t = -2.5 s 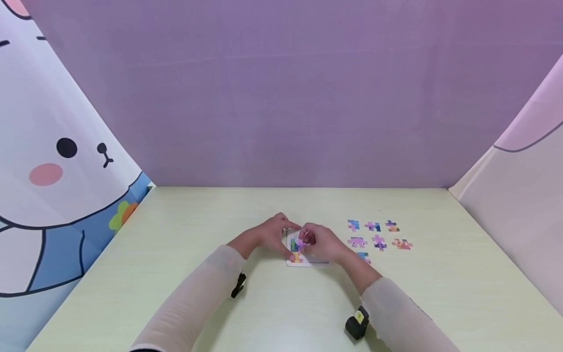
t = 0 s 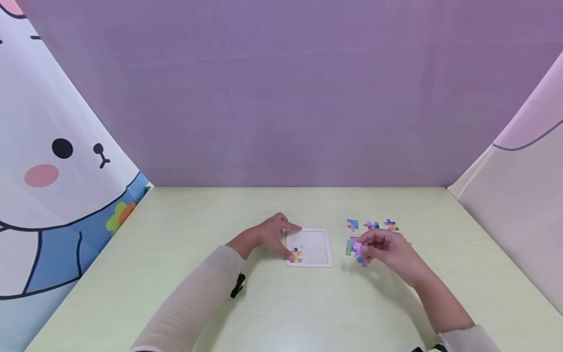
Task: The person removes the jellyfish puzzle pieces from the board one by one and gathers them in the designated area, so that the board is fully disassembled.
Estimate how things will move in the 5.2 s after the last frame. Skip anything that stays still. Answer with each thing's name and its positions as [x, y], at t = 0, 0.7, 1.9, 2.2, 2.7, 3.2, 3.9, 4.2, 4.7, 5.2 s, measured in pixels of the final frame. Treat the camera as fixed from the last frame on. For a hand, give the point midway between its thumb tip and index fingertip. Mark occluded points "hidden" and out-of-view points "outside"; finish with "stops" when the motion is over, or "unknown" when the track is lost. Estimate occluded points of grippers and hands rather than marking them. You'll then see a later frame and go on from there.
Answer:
green and purple puzzle piece: [355, 247] [374, 253] [385, 260] stops
right hand: [358, 248] [377, 252] [387, 264] [389, 263] [390, 261] [377, 250] [359, 244] [347, 244] [324, 248] [307, 255]

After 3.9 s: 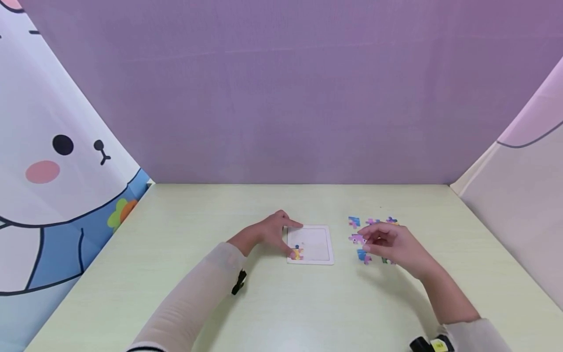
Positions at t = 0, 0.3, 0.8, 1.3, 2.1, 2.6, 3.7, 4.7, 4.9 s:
orange and yellow puzzle piece: [297, 254] [297, 254] [297, 254] [297, 254] [299, 254] [299, 254] [312, 252] [338, 253] [344, 252]
right hand: [361, 243] [348, 243] [326, 246] [308, 254] [301, 253] [300, 255] [313, 249] [340, 250] [346, 248]

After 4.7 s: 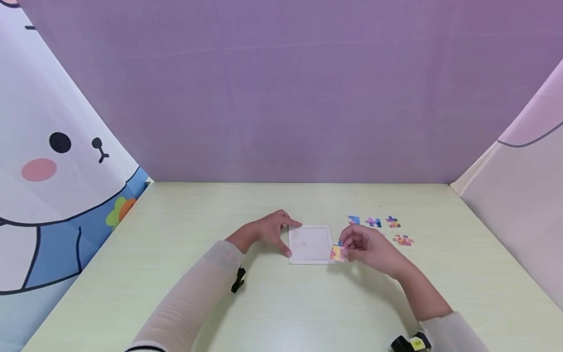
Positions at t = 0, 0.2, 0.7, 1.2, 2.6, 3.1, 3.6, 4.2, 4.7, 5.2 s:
orange and yellow puzzle piece: [338, 252] [344, 251] [356, 252] [372, 252] [410, 259] stops
left hand: [294, 241] [294, 241] [294, 241] [294, 241] [295, 243] [295, 243] [295, 243] [295, 243] [294, 242] [288, 230]
right hand: [340, 249] [346, 248] [359, 249] [375, 248] [413, 257] [418, 259] [416, 260] [414, 260] [418, 257] [416, 251]

